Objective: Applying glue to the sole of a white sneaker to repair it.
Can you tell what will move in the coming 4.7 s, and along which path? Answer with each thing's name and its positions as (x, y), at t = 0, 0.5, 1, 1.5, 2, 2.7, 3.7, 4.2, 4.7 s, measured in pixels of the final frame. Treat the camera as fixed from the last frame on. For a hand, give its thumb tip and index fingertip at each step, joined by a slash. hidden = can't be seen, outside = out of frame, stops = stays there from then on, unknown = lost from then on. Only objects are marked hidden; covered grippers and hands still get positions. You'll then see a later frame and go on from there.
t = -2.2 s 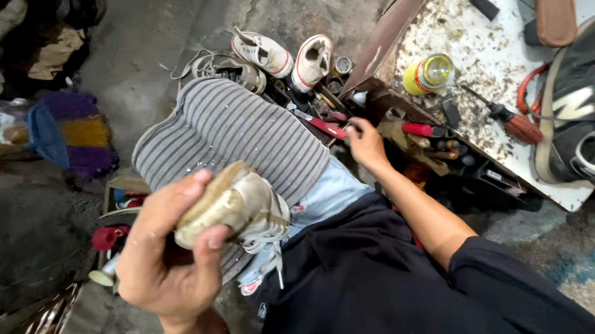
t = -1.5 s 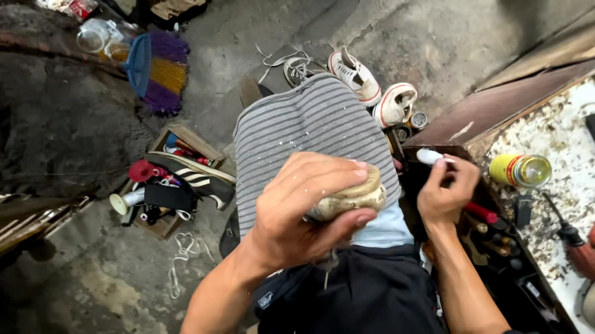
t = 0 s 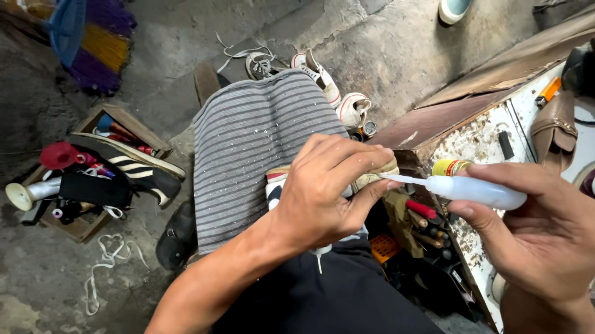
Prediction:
white sneaker with tan sole: (349, 186) (339, 180) (334, 180) (335, 179) (339, 176) (337, 178) (333, 177) stops
white plastic glue bottle with long nozzle: (474, 191) (479, 190) (472, 190) (478, 191) (473, 193) (457, 189) (442, 189) (433, 157) (419, 165)
left hand: (396, 178)/(390, 161) (390, 171)/(380, 155) (382, 170)/(378, 156) (383, 173)/(372, 157) (378, 177)/(365, 157) (362, 179)/(353, 158) (355, 178)/(347, 159) (349, 177)/(344, 158) (356, 172)/(346, 152)
right hand: (452, 207)/(480, 168) (458, 203)/(483, 170) (451, 205)/(474, 166) (459, 208)/(478, 169) (454, 204)/(474, 171) (440, 197)/(460, 167) (426, 197)/(443, 167) (446, 156)/(411, 149) (365, 165)/(399, 172)

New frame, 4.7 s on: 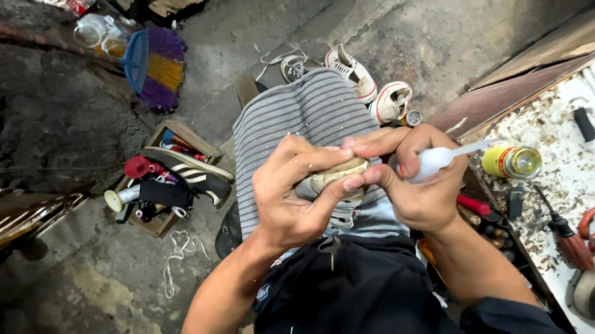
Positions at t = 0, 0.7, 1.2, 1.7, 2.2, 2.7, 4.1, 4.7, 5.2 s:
white sneaker with tan sole: (335, 180) (342, 190) (347, 190) (355, 188) (355, 185) (356, 183) (361, 187) (375, 186) (372, 187)
white plastic glue bottle with long nozzle: (430, 162) (436, 178) (441, 180) (451, 185) (455, 187) (449, 187) (474, 168) (509, 196) (514, 209)
left hand: (357, 174)/(345, 156) (363, 192)/(355, 177) (369, 191)/(360, 179) (368, 195)/(358, 186) (372, 193)/(363, 190) (376, 192)/(365, 188) (379, 198)/(368, 176) (413, 191)/(400, 171) (410, 190)/(396, 172)
right hand: (368, 166)/(406, 171) (378, 176)/(411, 184) (383, 184)/(416, 190) (392, 178)/(424, 191) (394, 181)/(428, 194) (394, 186)/(425, 198) (444, 194)/(461, 174) (490, 208)/(509, 175) (494, 225)/(510, 187)

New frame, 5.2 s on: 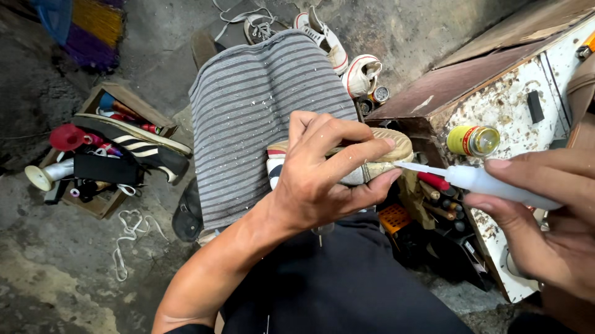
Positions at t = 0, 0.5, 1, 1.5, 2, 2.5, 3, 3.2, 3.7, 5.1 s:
white sneaker with tan sole: (361, 162) (359, 163) (356, 161) (353, 159) (338, 169) (335, 176) (332, 168) (332, 165) (328, 156) (310, 145)
white plastic glue bottle with long nozzle: (500, 186) (509, 187) (505, 179) (484, 170) (431, 157) (431, 184) (430, 179) (431, 181) (434, 188) (429, 192)
left hand: (401, 167)/(390, 146) (396, 167)/(384, 146) (383, 168)/(370, 147) (371, 169)/(357, 143) (350, 187)/(337, 161) (350, 192)/(339, 170) (352, 188)/(347, 171) (355, 192)/(347, 176) (352, 199)/(345, 183) (342, 197)/(331, 182)
right hand: (477, 203)/(499, 164) (488, 201)/(511, 161) (482, 189)/(504, 158) (464, 177)/(483, 148) (365, 181)/(407, 165) (370, 179)/(401, 188) (371, 174)/(402, 183) (373, 173)/(402, 185) (377, 180)/(398, 196) (366, 184)/(388, 196)

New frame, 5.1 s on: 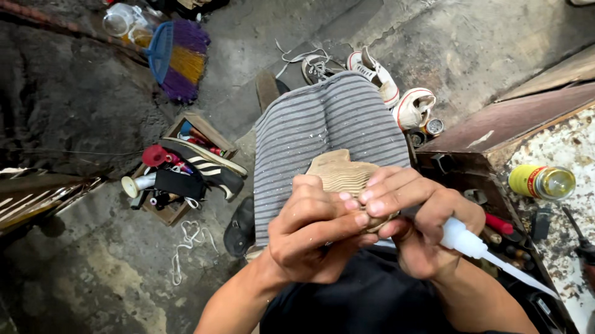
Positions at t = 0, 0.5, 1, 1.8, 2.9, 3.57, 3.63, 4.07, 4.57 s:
white sneaker with tan sole: (346, 184) (340, 185) (331, 191) (344, 189) (325, 192) (322, 191) (323, 191) (326, 192) (328, 189)
white plastic glue bottle with long nozzle: (457, 237) (447, 219) (428, 223) (441, 218) (446, 184) (437, 203) (436, 206) (436, 205) (455, 205)
left hand: (373, 233)/(362, 218) (357, 230)/(345, 216) (339, 229)/(330, 217) (296, 208)/(297, 190) (323, 207)/(306, 182) (327, 202)/(307, 180) (328, 202)/(308, 180) (330, 203)/(310, 180) (339, 206)/(316, 185)
right hand: (395, 223)/(418, 236) (375, 226)/(414, 231) (359, 217)/(397, 233) (347, 227)/(410, 223) (428, 199)/(447, 150) (418, 215)/(434, 174) (419, 217)/(427, 177) (420, 221)/(425, 177) (435, 216)/(442, 178)

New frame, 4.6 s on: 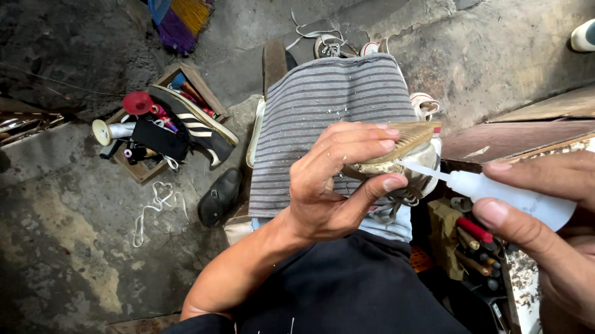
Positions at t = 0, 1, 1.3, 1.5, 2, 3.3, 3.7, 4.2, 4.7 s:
white sneaker with tan sole: (398, 156) (399, 157) (402, 156) (403, 156) (403, 158) (408, 156) (398, 153) (379, 155) (362, 152)
white plastic glue bottle with long nozzle: (511, 198) (512, 209) (529, 180) (530, 162) (489, 168) (491, 176) (478, 178) (451, 144) (465, 157)
left hand: (403, 177)/(388, 150) (406, 177)/(388, 150) (404, 175)/(389, 153) (404, 175)/(391, 157) (407, 179)/(399, 163) (388, 187)/(393, 167) (384, 192)/(373, 160) (326, 166)/(326, 150) (266, 121)/(281, 110)
right hand: (487, 206)/(501, 169) (484, 216)/(503, 178) (532, 198)/(538, 162) (519, 180)/(510, 146) (411, 181)/(462, 172) (398, 201)/(459, 176) (385, 191)/(446, 178) (404, 183)/(437, 149) (410, 173)/(453, 162)

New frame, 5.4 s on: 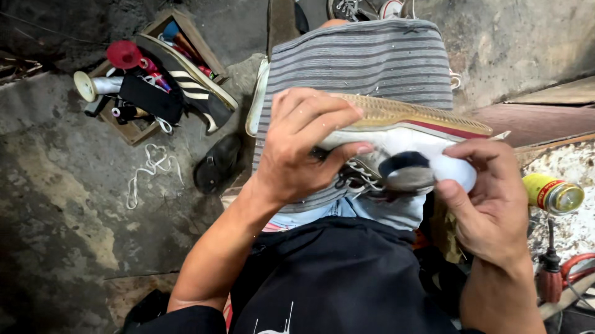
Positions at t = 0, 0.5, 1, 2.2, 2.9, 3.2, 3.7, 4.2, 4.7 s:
white sneaker with tan sole: (386, 137) (382, 138) (379, 137) (387, 137) (390, 137) (393, 139) (398, 140) (405, 143) (413, 143)
white plastic glue bottle with long nozzle: (453, 173) (440, 151) (443, 153) (435, 149) (456, 156) (451, 157) (457, 154) (467, 156) (490, 159)
left hand: (371, 145)/(359, 116) (374, 146)/(364, 116) (375, 143)/(362, 114) (376, 143)/(363, 114) (373, 143)/(359, 116) (372, 142)/(357, 116) (368, 141)/(353, 117) (363, 144)/(350, 119) (398, 142)/(384, 123)
right hand: (443, 181)/(457, 151) (423, 158)/(448, 135) (429, 154)/(453, 132) (413, 161)/(436, 139) (433, 151)/(460, 143) (425, 155)/(453, 143) (433, 153)/(457, 142) (447, 151)/(463, 142) (495, 162)/(488, 146)

